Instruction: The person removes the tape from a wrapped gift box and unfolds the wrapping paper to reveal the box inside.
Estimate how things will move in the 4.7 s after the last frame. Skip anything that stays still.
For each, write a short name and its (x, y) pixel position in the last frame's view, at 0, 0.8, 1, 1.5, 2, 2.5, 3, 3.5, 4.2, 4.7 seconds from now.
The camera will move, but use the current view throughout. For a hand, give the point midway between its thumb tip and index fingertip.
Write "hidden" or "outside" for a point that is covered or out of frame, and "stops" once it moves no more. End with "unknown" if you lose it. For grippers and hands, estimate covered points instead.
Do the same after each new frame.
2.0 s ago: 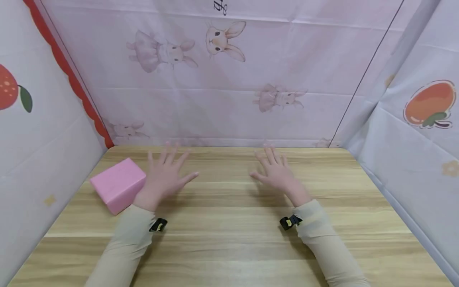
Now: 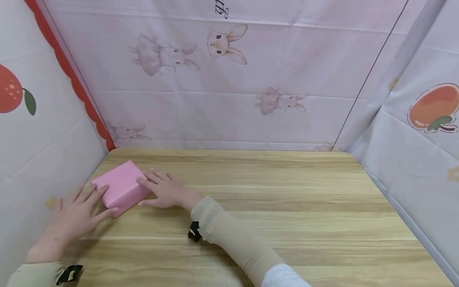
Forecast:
gift box wrapped in pink paper: (123, 187) (129, 184) (135, 183) (148, 182) (167, 182) (182, 182) (197, 182) (213, 182) (234, 186) (242, 188)
left hand: (110, 196) (116, 193) (122, 192) (135, 190) (154, 188) (167, 186) (182, 185) (199, 186) (220, 189) unknown

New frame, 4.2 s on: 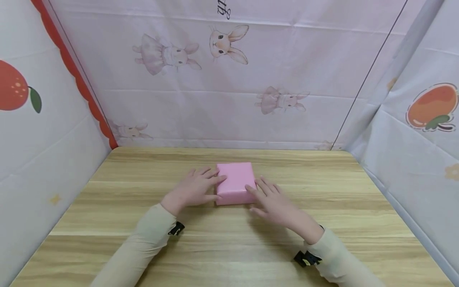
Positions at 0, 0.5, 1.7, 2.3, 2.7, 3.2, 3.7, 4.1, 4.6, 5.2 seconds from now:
gift box wrapped in pink paper: (235, 183) (243, 185) (244, 186) (244, 185) (244, 185) (244, 179) (245, 175) stops
right hand: (245, 197) (253, 200) (263, 163) (257, 175) (255, 176) (255, 171) (259, 166) (261, 164) (263, 165) (261, 169)

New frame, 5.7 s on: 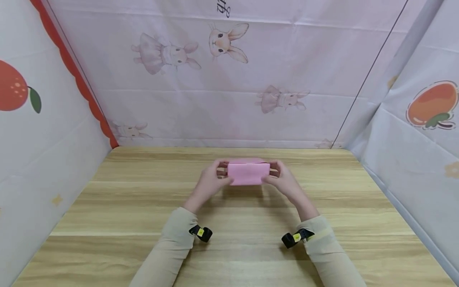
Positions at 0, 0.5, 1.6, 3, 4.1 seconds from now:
left hand: (228, 171) (229, 178) (228, 184) stops

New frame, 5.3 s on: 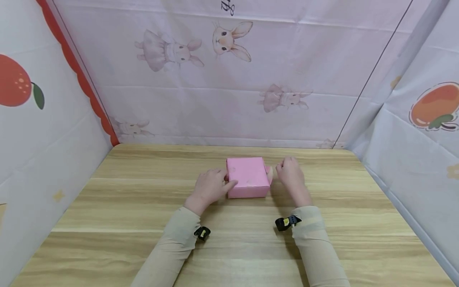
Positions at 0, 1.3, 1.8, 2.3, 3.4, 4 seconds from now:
left hand: (228, 183) (230, 181) (236, 184) (237, 184) (231, 181) (230, 181)
right hand: (278, 167) (279, 164) (273, 163) (257, 164) (255, 166) (262, 166)

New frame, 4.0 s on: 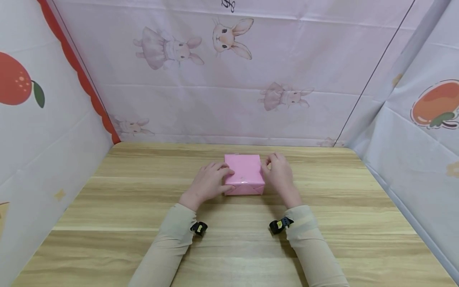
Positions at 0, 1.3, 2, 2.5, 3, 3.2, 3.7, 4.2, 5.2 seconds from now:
left hand: (231, 180) (231, 180) (235, 185) (240, 192) (245, 193) (244, 192) (234, 183) stops
right hand: (262, 165) (267, 165) (268, 163) (267, 162) (266, 161) (264, 161) (252, 169) (253, 171) (260, 167)

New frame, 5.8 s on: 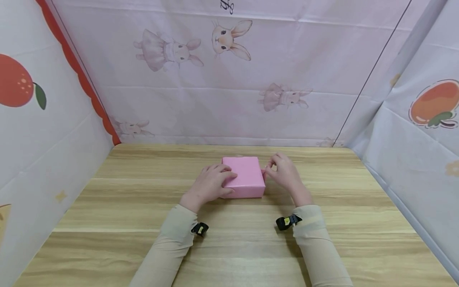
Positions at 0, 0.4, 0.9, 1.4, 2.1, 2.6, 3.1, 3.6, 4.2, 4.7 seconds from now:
pink wrapping paper: hidden hidden hidden hidden (242, 176) (243, 176) (243, 178) (243, 192) (246, 206) (246, 216)
left hand: (233, 183) (232, 183) (234, 180) (230, 169) (227, 161) (228, 161) (228, 160) (226, 178) (226, 223) (226, 230)
right hand: (266, 168) (268, 168) (271, 166) (257, 161) (248, 159) (249, 159) (252, 161) (263, 177) (270, 218) (259, 230)

